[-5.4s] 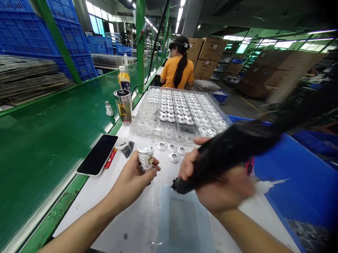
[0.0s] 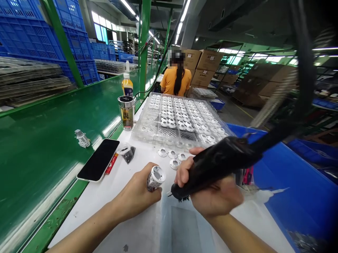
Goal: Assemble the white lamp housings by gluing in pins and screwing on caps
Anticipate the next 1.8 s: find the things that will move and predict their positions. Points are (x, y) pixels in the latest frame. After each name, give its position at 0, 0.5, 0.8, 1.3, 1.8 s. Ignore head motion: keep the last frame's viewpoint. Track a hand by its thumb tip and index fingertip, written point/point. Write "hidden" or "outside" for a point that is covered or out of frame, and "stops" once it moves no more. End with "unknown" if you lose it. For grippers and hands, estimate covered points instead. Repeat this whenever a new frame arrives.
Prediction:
black electric screwdriver: (218, 163) (265, 168) (276, 165) (267, 161) (263, 54)
white lamp housing with gold fitting: (155, 179) (162, 193) (166, 202) (163, 191) (169, 192)
left hand: (160, 189)/(161, 180) (179, 211)/(172, 197) (184, 214)/(176, 203) (174, 204)/(174, 188) (171, 183)/(167, 170)
right hand: (227, 172)/(191, 151) (295, 175)/(227, 150) (324, 171)/(242, 146) (303, 168)/(226, 142) (247, 145)/(233, 127)

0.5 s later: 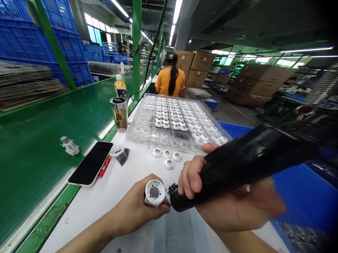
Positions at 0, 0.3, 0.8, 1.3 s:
black electric screwdriver: (243, 163) (253, 160) (246, 156) (240, 55)
white lamp housing with gold fitting: (154, 193) (157, 202) (154, 191) (160, 191)
left hand: (171, 210)/(163, 196) (175, 212)/(167, 202) (165, 204)/(165, 187) (162, 182)/(159, 169)
right hand: (267, 168)/(209, 147) (290, 163)/(222, 142) (273, 162)/(208, 140) (230, 142)/(218, 125)

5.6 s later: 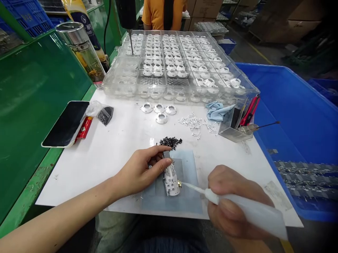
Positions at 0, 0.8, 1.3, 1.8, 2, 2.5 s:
translucent glue bottle: (248, 213) (234, 200) (228, 197) (227, 198) (227, 197) (231, 198)
right hand: (217, 197)/(211, 186) (222, 205)/(202, 184) (215, 200)/(198, 182) (217, 203)/(202, 183) (216, 199)/(200, 182) (219, 199)/(202, 184)

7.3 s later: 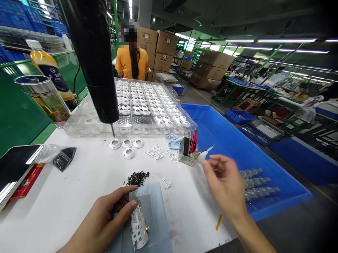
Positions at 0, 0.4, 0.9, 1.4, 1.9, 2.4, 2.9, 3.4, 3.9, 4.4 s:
thin metal pick tool: hidden (201, 152) (184, 172) (177, 174) (221, 148) (219, 150) (182, 179) (182, 178) (199, 152) (199, 149)
right hand: (200, 163)/(205, 154) (200, 148)/(200, 152) (190, 170)/(189, 170) (180, 172)/(179, 172) (220, 147)/(219, 147) (221, 151)/(220, 151) (187, 175)/(187, 177) (191, 173)/(190, 176) (205, 151)/(208, 147) (164, 184)/(167, 184)

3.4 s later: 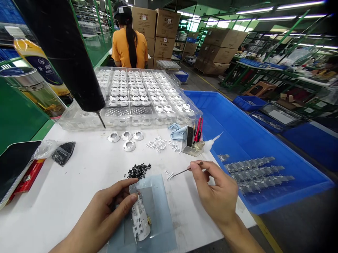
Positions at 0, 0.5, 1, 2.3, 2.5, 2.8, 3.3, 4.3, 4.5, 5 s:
white lamp housing with gold fitting: (140, 220) (140, 220) (139, 222) (134, 221) (134, 221) (133, 221) (141, 205) (131, 211) (126, 197) (118, 223)
thin metal pick tool: (186, 170) (204, 143) (205, 139) stops
left hand: (136, 193)/(138, 182) (135, 192)/(138, 182) (135, 193)/(140, 182) (134, 194)/(138, 179) (134, 195)/(138, 179) (134, 197)/(139, 180) (126, 199)/(123, 189) (131, 234)/(142, 194) (125, 216)/(131, 192) (119, 252)/(130, 202)
right hand: (195, 166)/(194, 168) (212, 140)/(215, 136) (166, 177)/(169, 176) (155, 231)/(139, 229) (153, 232)/(138, 227) (148, 228)/(137, 222) (154, 207)/(153, 183) (146, 216)/(144, 183) (146, 168)/(148, 167) (132, 155)/(131, 153)

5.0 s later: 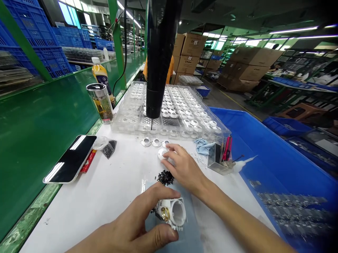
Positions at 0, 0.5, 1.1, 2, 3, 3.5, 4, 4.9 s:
black electric screwdriver: (160, 51) (160, 51) (160, 51) (160, 51) (160, 51) (173, 47) (239, 163) (239, 158)
white lamp housing with gold fitting: (170, 212) (163, 202) (171, 220) (173, 224) (164, 196) (161, 206) stops
white round cap: (163, 154) (203, 199) (200, 214) (185, 224) (169, 196) (167, 204) stops
left hand: (176, 234)/(177, 199) (169, 206)/(170, 202) (176, 236)/(183, 219) (178, 246)/(191, 222) (163, 208)/(171, 183) (175, 226)/(171, 195) stops
right hand: (166, 161)/(164, 159) (205, 203)/(198, 190) (203, 225)/(197, 197) (191, 249)/(184, 212) (192, 173)/(186, 161) (141, 41)/(140, 47) (233, 153)/(195, 108) unknown

